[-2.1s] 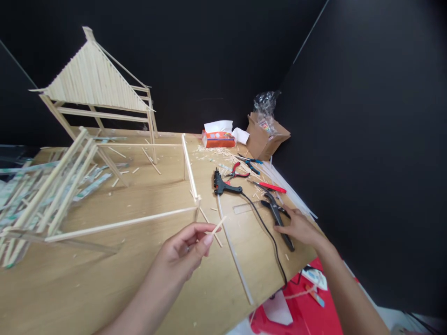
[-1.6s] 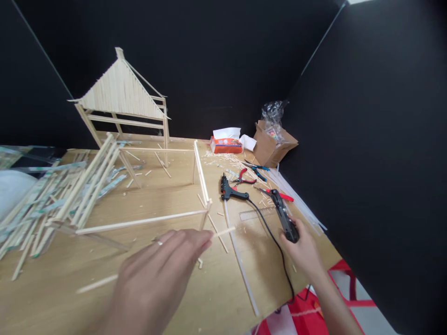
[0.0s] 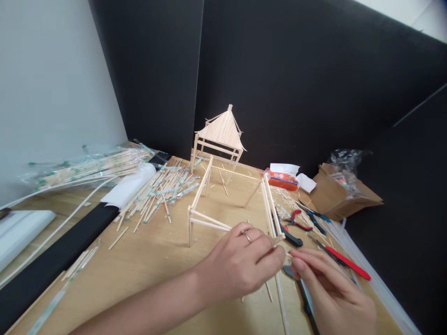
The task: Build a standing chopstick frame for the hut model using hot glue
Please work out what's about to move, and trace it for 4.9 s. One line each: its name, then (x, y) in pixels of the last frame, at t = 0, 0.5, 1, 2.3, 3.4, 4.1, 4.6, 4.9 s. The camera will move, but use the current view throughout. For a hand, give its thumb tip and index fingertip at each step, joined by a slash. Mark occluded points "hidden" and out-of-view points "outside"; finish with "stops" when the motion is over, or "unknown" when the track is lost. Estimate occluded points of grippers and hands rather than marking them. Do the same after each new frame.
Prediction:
black and silver cutting shears: (302, 290) (302, 290) (302, 290) hidden hidden (306, 291) (317, 284) outside
single wooden chopstick: (239, 234) (239, 232) (238, 232) (235, 229) (237, 227) (266, 293) (275, 282) (258, 284)
left hand: (275, 259)/(284, 251) (275, 257)/(283, 248) (276, 256)/(284, 247) (269, 246)/(281, 235) (263, 242)/(280, 234) (287, 308)/(313, 304) (298, 281)/(293, 292) (286, 287)/(285, 287)
right hand: (298, 263)/(295, 262) (296, 258)/(294, 256) (296, 256)/(293, 256) (295, 247)/(291, 240) (298, 243)/(292, 236) (298, 300)/(318, 266) (338, 319)/(333, 290) outside

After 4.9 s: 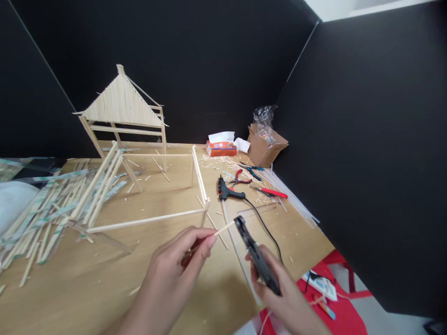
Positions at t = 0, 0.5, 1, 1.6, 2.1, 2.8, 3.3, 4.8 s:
black and silver cutting shears: (257, 256) (235, 259) (232, 259) (231, 258) (231, 258) (238, 258) (242, 228) (238, 214)
single wooden chopstick: (187, 254) (169, 264) (153, 274) (149, 284) (147, 288) (169, 271) (179, 266) hidden
left hand: (212, 242)/(215, 242) (207, 249)/(213, 244) (205, 252)/(210, 247) (200, 258)/(212, 247) (197, 261)/(212, 250) (207, 256)/(222, 246) (220, 239)/(226, 238) (51, 204)/(40, 201)
right hand: (256, 277)/(249, 259) (229, 294)/(225, 271) (225, 292)/(221, 270) (226, 289)/(219, 273) (224, 286)/(219, 276) (232, 276)/(235, 289) (242, 241)/(247, 249) (247, 213)/(252, 204)

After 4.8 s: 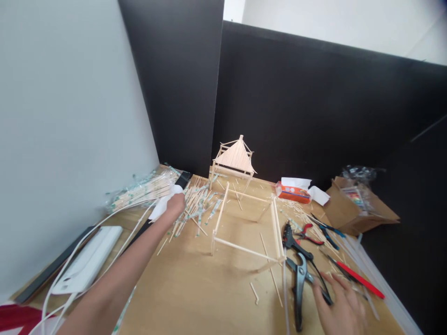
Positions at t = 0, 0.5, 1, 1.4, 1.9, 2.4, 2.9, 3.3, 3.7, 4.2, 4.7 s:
single wooden chopstick: hidden hidden (175, 254) (176, 254) (194, 302) outside (207, 260) (257, 270) (260, 258) (260, 290) (264, 292)
pair of wooden chopsticks: hidden hidden (197, 238) (207, 288) (251, 297) (335, 327) (298, 279) (292, 287) (268, 263) (265, 290) (270, 293)
clear plastic chopstick wrapper with green print: hidden hidden (192, 241) (195, 289) (232, 310) outside (142, 235) (142, 249) stops
left hand: (189, 202)/(184, 198) (186, 198)/(182, 195) (203, 249)/(197, 250) (199, 243)/(203, 240) (264, 297)/(258, 325) (227, 330)/outside (222, 254)/(217, 253) (261, 252)/(264, 247) (274, 248)/(276, 255) (277, 293)/(284, 300) (282, 301)/(289, 315)
right hand: (316, 283)/(323, 275) (327, 289)/(330, 281) unknown

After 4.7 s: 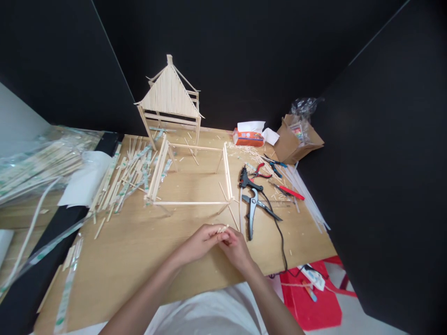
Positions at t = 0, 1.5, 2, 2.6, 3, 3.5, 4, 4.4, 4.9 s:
black and silver cutting shears: (254, 206) (254, 205) (265, 218) (250, 224) (250, 225) (250, 225) (249, 223) (250, 225) (248, 231)
single wooden chopstick: (219, 231) (219, 200) (222, 201) (217, 210) (217, 211) (217, 209) (215, 208) (216, 211) (201, 224)
pair of wooden chopsticks: (224, 230) (223, 197) (226, 199) (222, 208) (222, 210) (220, 208) (218, 206) (218, 209) (207, 223)
left hand: (230, 235)/(238, 241) (222, 199)/(227, 208) (221, 202)/(221, 201) (227, 207)/(228, 214) (228, 208)/(225, 212) (227, 207)/(221, 213) (225, 204)/(218, 211) (226, 205)/(218, 208) (217, 218)/(215, 218)
right hand: (218, 238)/(216, 240) (256, 221)/(264, 204) (266, 235)/(264, 214) (249, 246)/(243, 226) (247, 247)/(242, 229) (250, 247)/(244, 233) (248, 243)/(241, 231) (249, 246)/(240, 234) (252, 252)/(243, 243)

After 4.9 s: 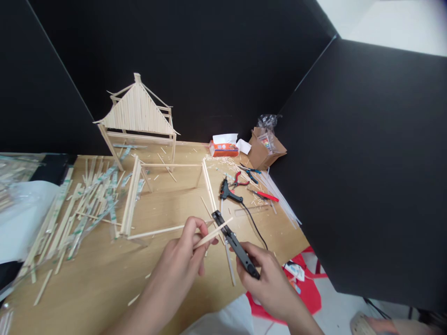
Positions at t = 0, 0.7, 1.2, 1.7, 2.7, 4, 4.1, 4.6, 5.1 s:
single wooden chopstick: (189, 251) (187, 252) (187, 253) (187, 254) (189, 256) (184, 246) (181, 243) (181, 243) (183, 240)
pair of wooden chopsticks: (195, 248) (194, 247) (194, 247) (195, 247) (198, 250) (190, 243) (188, 247) (185, 247) (181, 254)
left hand: (205, 240)/(203, 240) (204, 240)/(202, 239) (205, 240)/(204, 240) (204, 240)/(202, 240) (207, 242)/(206, 244) (211, 228)/(211, 237) (211, 228)/(209, 235) (212, 232)/(213, 236) (212, 235)/(214, 240)
right hand: (242, 267)/(233, 260) (239, 266)/(231, 260) (239, 266)/(231, 262) (238, 268)/(231, 263) (242, 268)/(236, 269) (239, 264)/(239, 259) (237, 266)/(238, 258) (232, 269)/(231, 261) (227, 265)/(227, 258)

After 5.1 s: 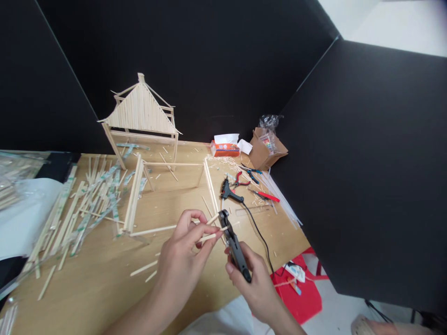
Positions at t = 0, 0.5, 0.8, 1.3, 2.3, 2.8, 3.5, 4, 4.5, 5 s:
black and silver cutting shears: (235, 246) (234, 247) (236, 248) (241, 225) stops
single wooden chopstick: (185, 237) (185, 238) (186, 239) (201, 241) (200, 250) (187, 256) (203, 251) (169, 264) (106, 283) (106, 283)
pair of wooden chopsticks: (183, 251) (180, 254) (181, 259) (205, 246) (205, 253) (193, 257) (209, 252) (185, 266) (171, 245) (167, 250)
left hand: (214, 233)/(216, 238) (211, 234)/(215, 238) (215, 235)/(219, 238) (217, 235)/(202, 208) (216, 256)/(216, 256) (204, 260)/(209, 257) (218, 258)/(222, 257) (185, 260)/(188, 256) (115, 262)/(90, 256) (157, 250)/(160, 246)
right hand: (229, 263)/(228, 256) (229, 263)/(229, 260) (231, 261)/(235, 269) (239, 237)/(245, 234) (198, 270)/(197, 282) (197, 260)/(193, 262) (204, 258)/(199, 259) (201, 269)/(198, 271) (199, 249)/(191, 255) (197, 252)/(190, 258)

